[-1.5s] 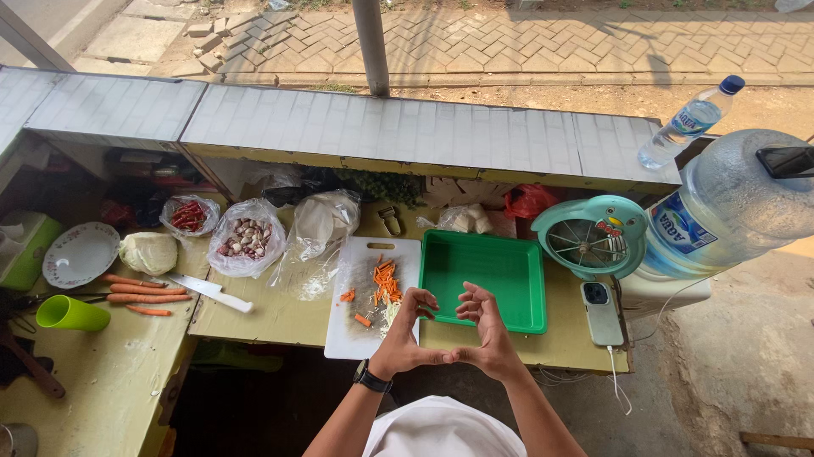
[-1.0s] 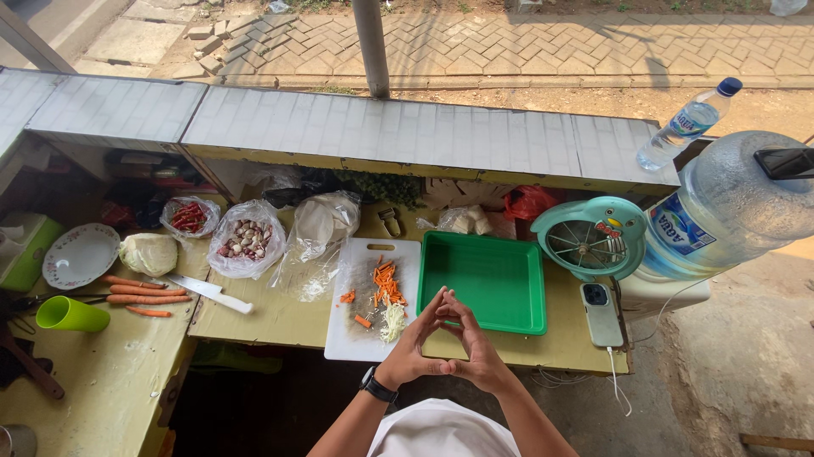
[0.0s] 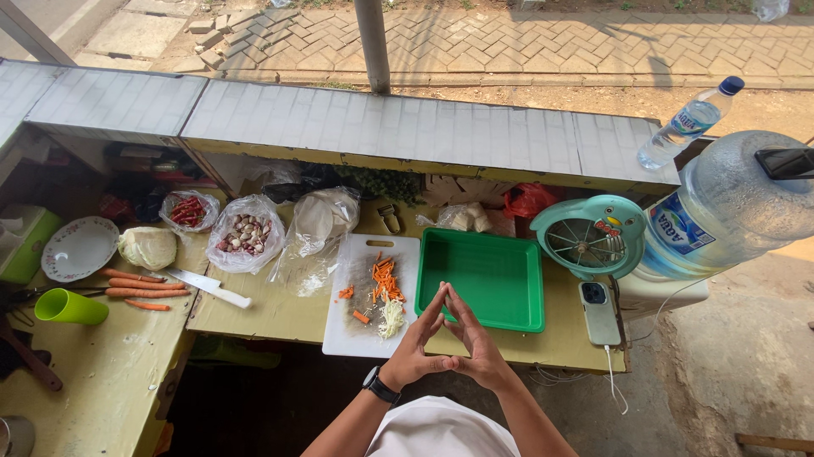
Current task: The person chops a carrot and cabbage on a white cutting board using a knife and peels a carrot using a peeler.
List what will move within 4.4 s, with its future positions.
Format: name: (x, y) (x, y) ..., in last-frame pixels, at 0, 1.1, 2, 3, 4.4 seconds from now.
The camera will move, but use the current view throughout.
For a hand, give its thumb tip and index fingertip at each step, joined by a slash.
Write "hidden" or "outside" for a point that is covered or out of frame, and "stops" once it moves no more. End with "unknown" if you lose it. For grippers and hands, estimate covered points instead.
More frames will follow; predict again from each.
left hand: (452, 366)/(443, 286) (473, 355)/(458, 300) (438, 351)/(428, 309) (428, 337)/(429, 314) outside
right hand: (456, 366)/(453, 289) (472, 363)/(466, 301) (438, 359)/(434, 310) (454, 329)/(463, 290) outside

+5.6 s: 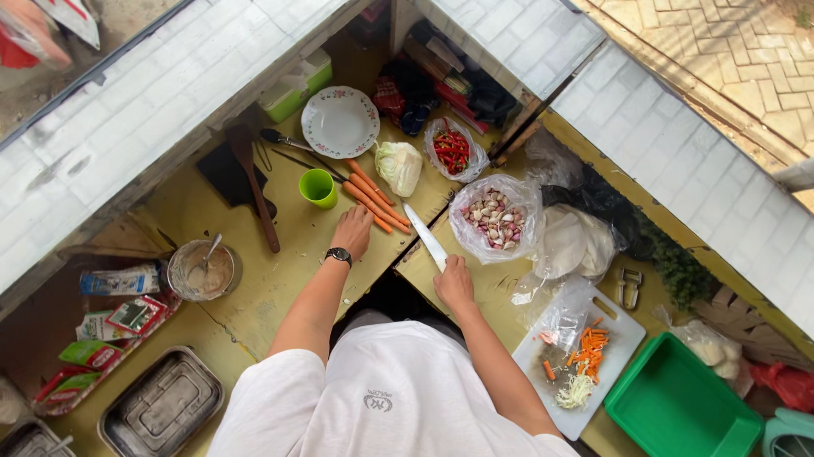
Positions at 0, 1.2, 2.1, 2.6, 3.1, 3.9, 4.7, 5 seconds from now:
small whole carrot: (379, 222) (416, 273) (580, 298) (558, 348) (580, 338) (569, 324) (577, 346) (597, 360)
white-handled kitchen knife: (429, 240) (473, 250) stops
metal vegetable peeler: (628, 288) (628, 288) (628, 288) (655, 284) (559, 369) (598, 323) (582, 334) (594, 324)
left hand: (363, 229)/(368, 219) (411, 273)/(415, 281) (591, 299)/(585, 293) (557, 344)/(555, 353) (579, 340)/(575, 336) (577, 328)/(568, 333) (588, 339)/(587, 338) (607, 350)/(613, 353)
right hand: (443, 276)/(449, 263) (427, 291)/(435, 296) (675, 356)/(683, 356) (674, 300)/(690, 299) (591, 389)/(600, 381) (629, 333)/(633, 335) (617, 347)/(622, 349) (623, 343)/(635, 340)

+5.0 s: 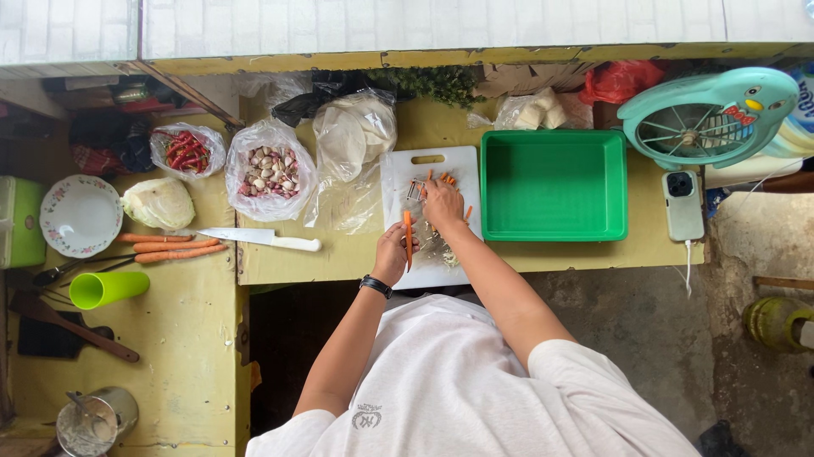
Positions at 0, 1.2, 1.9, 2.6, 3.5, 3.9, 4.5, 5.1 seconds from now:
small whole carrot: (408, 237) (423, 231) (389, 220) (395, 215) (386, 218) (392, 255) (397, 227) (395, 219)
metal vegetable peeler: (417, 192) (435, 233) (434, 218) (404, 232) (422, 232) (426, 238) (414, 250) (411, 247)
left hand: (403, 225)/(414, 221) (413, 230)/(422, 221) (374, 204)/(385, 195) (384, 207)/(397, 201) (375, 200)/(385, 193) (379, 239)/(391, 235) (384, 215)/(393, 206) (383, 206)/(391, 194)
right hand: (424, 201)/(429, 190) (431, 252)/(438, 233) (435, 223)/(430, 217) (398, 247)/(403, 228) (421, 236)/(419, 229) (428, 238)/(427, 233) (411, 262)/(413, 245) (408, 264)/(412, 249)

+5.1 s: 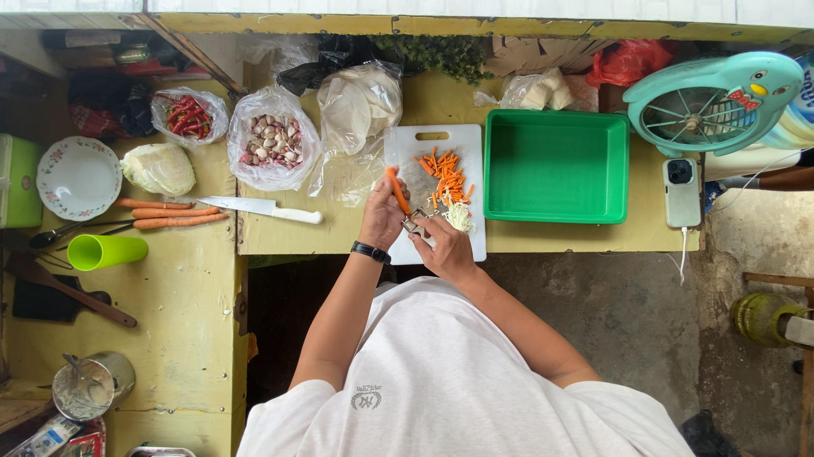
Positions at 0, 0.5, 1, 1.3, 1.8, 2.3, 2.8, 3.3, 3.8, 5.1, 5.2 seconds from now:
small whole carrot: (399, 193) (391, 191) (395, 187) (397, 189) (388, 181) (390, 194) (395, 185) (397, 187) (383, 178) stops
metal vegetable peeler: (415, 222) (430, 215) (405, 205) (404, 209) (416, 220) (429, 218) (404, 203) (405, 207) (418, 225) (403, 223) (407, 226)
left hand: (388, 179)/(397, 168) (379, 174)/(387, 165) (391, 184)/(395, 175) (391, 183)/(396, 174) (375, 166)/(383, 156) (378, 177)/(382, 176) (389, 183)/(390, 182) (391, 180)/(392, 179) (368, 159)/(375, 162) (375, 172)/(381, 168) (372, 168)/(380, 160)
right hand: (411, 238)/(415, 223) (428, 217)/(428, 214) (401, 217)/(405, 201) (402, 224)/(405, 207) (417, 234)/(419, 223) (429, 219)/(428, 217) (400, 216)/(404, 195) (402, 222)/(405, 205) (419, 238)/(421, 227) (400, 234)/(405, 218) (405, 238)/(410, 223)

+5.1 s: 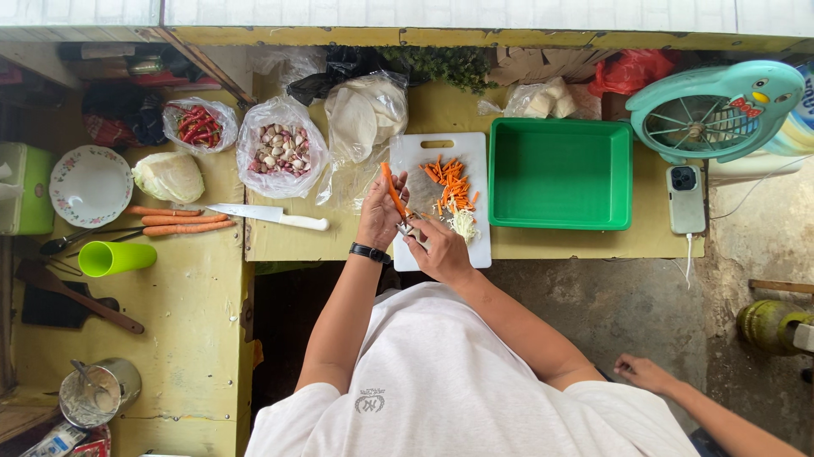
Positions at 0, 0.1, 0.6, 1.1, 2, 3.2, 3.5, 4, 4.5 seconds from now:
small whole carrot: (394, 192) (392, 189) (396, 199) (394, 192) (392, 190) (371, 196) (384, 239) (401, 231) (405, 232)
metal vegetable peeler: (410, 228) (414, 231) (416, 218) (402, 211) (424, 225) (434, 223) (429, 241) (440, 224) (462, 233)
left hand: (382, 179)/(387, 175) (379, 174)/(387, 167) (383, 181)/(391, 178) (385, 186)/(395, 184) (378, 175)/(388, 168) (356, 184)/(361, 179) (370, 239)/(371, 239) (391, 239)/(394, 240) (403, 239)/(410, 237)
right hand: (406, 239)/(411, 223) (412, 243)/(417, 229) (417, 225)/(422, 212) (399, 225)/(404, 206) (425, 235)/(430, 229) (447, 218)/(430, 221) (429, 236)/(426, 224) (445, 222)/(436, 224) (459, 241)/(454, 222)

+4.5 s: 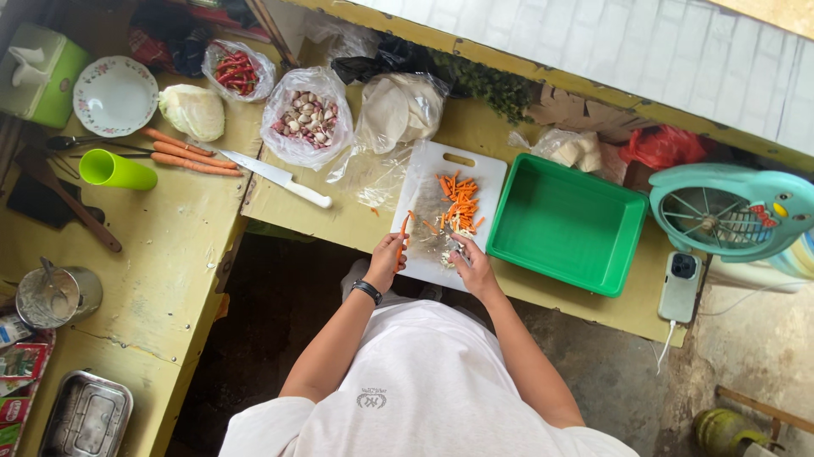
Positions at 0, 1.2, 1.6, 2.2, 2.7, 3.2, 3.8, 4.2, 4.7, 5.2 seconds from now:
small whole carrot: (403, 232) (299, 219) (378, 235) (418, 235) (373, 206) (342, 201) (405, 206) (410, 209) (412, 210) (410, 218)
white-handled kitchen knife: (277, 176) (281, 187) (432, 233) (516, 238) (513, 230) (492, 223) (450, 227) (432, 235) (427, 233) (432, 224)
metal vegetable peeler: (458, 249) (351, 203) (351, 203) (351, 203) (340, 194) (343, 191) (335, 187) stops
left hand: (400, 238)/(407, 239) (317, 222)/(301, 229) (382, 243)/(381, 234) (417, 232)/(423, 226) (376, 202)/(364, 198) (354, 202)/(333, 186) (402, 218)/(401, 208) (406, 218)/(404, 210) (401, 221)/(408, 207) (410, 225)/(408, 214)
right hand: (452, 253)/(453, 235) (324, 227)/(330, 224) (415, 269)/(423, 277) (494, 281)/(498, 290) (495, 275)/(501, 288) (478, 269)/(484, 281) (455, 275)/(461, 268) (445, 283)/(447, 257) (444, 284)/(440, 258) (439, 269)/(443, 242)

